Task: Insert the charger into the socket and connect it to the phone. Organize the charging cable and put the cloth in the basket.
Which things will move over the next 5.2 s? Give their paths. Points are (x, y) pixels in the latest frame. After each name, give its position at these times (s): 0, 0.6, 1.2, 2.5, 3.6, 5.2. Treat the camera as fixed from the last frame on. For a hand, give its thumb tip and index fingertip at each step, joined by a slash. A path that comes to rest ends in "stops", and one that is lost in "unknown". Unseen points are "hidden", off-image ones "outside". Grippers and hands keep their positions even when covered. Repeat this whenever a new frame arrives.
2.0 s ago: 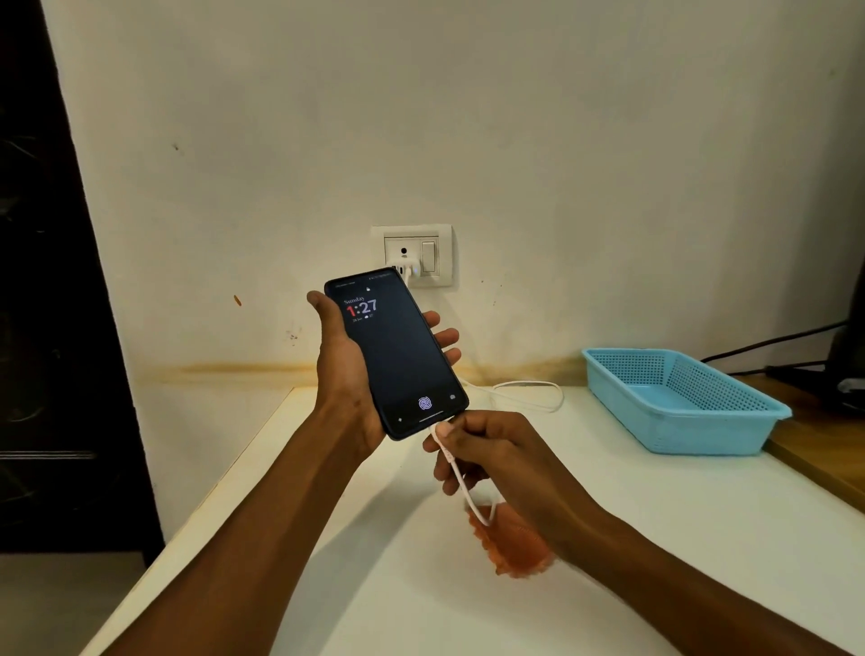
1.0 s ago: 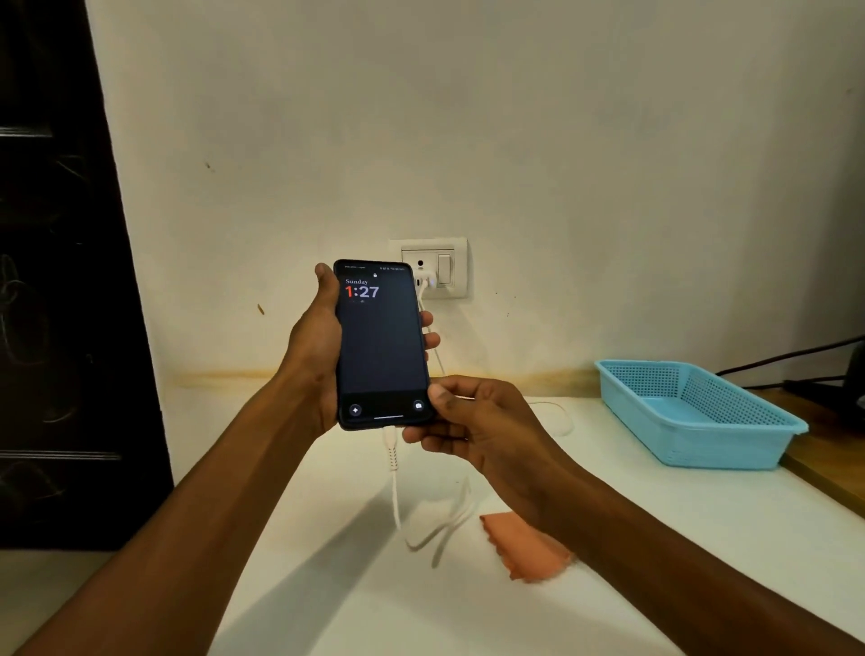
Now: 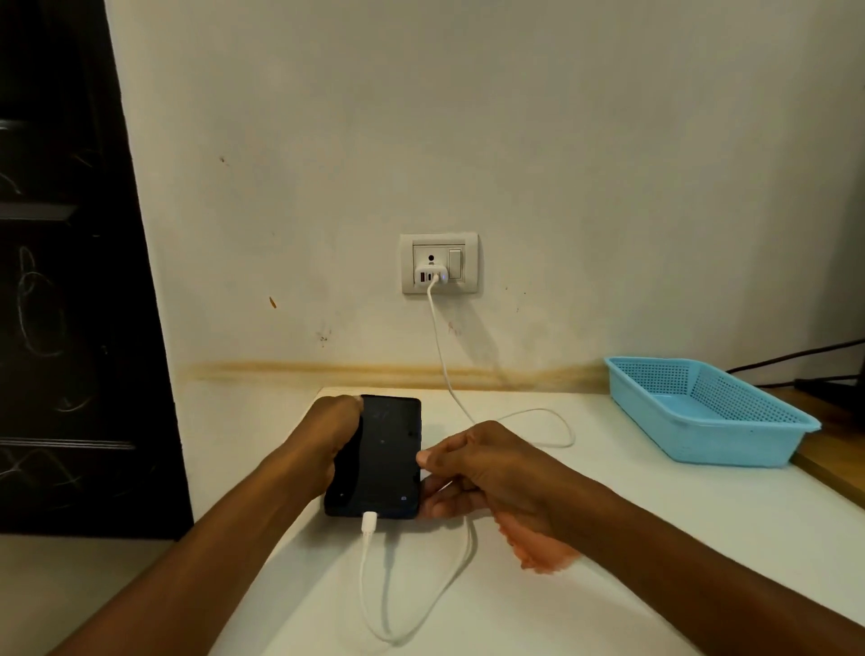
black smartphone: (378, 456) (409, 483) stops
white charging cable: (468, 548) (501, 467) (431, 368) (337, 372) (341, 400) (316, 451)
left hand: (358, 409)/(372, 425) (390, 418)/(384, 433) (441, 379)/(398, 411) (302, 398)/(304, 398) (407, 603)/(471, 578) (241, 596)/(281, 529)
right hand: (420, 462)/(416, 468) (471, 420)/(476, 420) (475, 306)/(458, 309) (483, 326)/(470, 330) (460, 389)/(462, 393) (495, 387)/(504, 393)

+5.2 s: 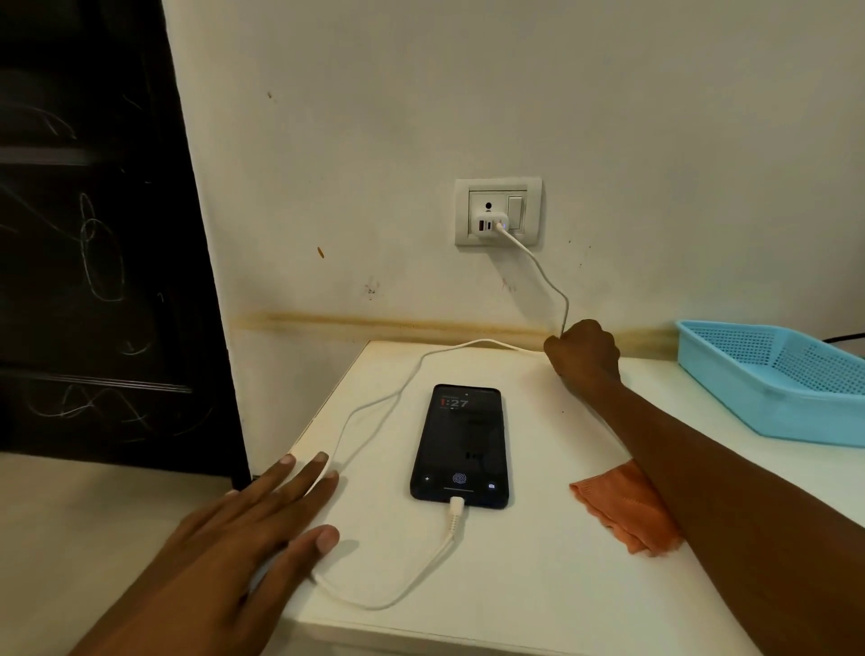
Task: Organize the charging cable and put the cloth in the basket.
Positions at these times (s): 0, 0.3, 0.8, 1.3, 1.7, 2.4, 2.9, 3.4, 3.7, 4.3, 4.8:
white charging cable: (372, 403) (358, 403) (357, 422) (391, 379) (397, 362) (391, 361) (407, 361) (436, 407) (426, 407) (454, 420) (396, 408)
left hand: (311, 539)/(342, 477) (307, 560)/(355, 473) (321, 577)/(338, 473) (386, 409)/(376, 410) (380, 385)/(351, 380) (376, 383)/(362, 393) (402, 347)/(382, 375) (425, 402)/(423, 381) (412, 384)/(404, 388) (436, 407)/(454, 395) (381, 394)/(414, 413)
right hand: (553, 348)/(562, 355) (542, 351)/(548, 362) (533, 351)/(534, 358) (530, 355)/(533, 369) (524, 367)/(527, 376) (524, 361)/(529, 373) (510, 348)/(527, 357) (543, 334)/(564, 337) (548, 368)/(564, 374) (531, 559)/(552, 543) (414, 550)/(383, 513)

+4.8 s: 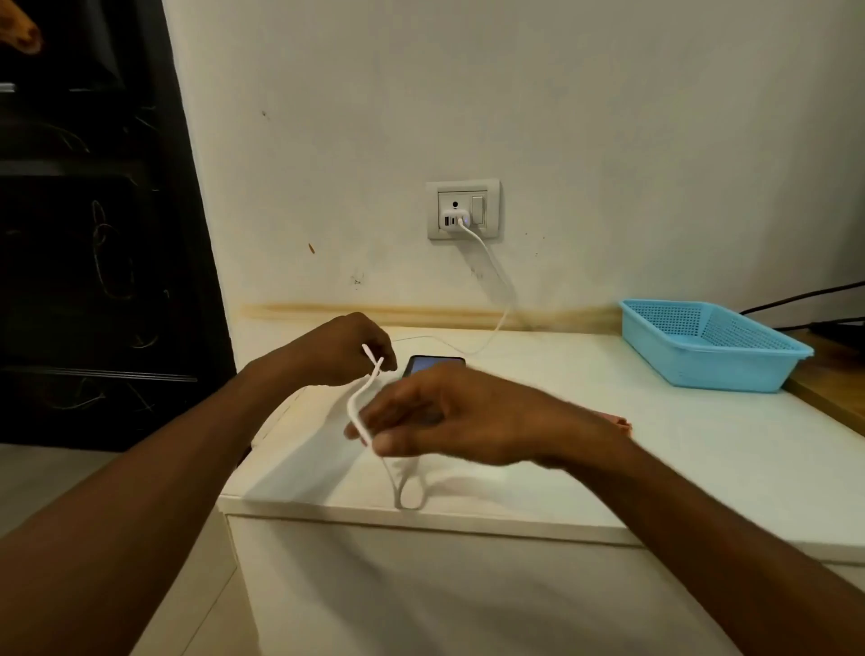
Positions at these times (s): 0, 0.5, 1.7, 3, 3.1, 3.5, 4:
white charging cable: (373, 365) (321, 428) (333, 420) (440, 414) stops
orange cloth: (616, 422) (616, 422) (616, 422) (609, 413) (622, 398) (677, 312) (681, 310)
left hand: (362, 359)/(389, 373) (396, 370)/(376, 363) (416, 330)/(407, 364) (549, 391)/(555, 396) (559, 379)/(562, 378) (608, 309)/(611, 320) (618, 316)/(617, 321)
right hand: (379, 443)/(358, 425) (345, 494)/(383, 404) (411, 377)/(405, 371) (587, 395)/(586, 392) (604, 372)/(610, 386) (702, 312)/(698, 316) (704, 317)/(709, 319)

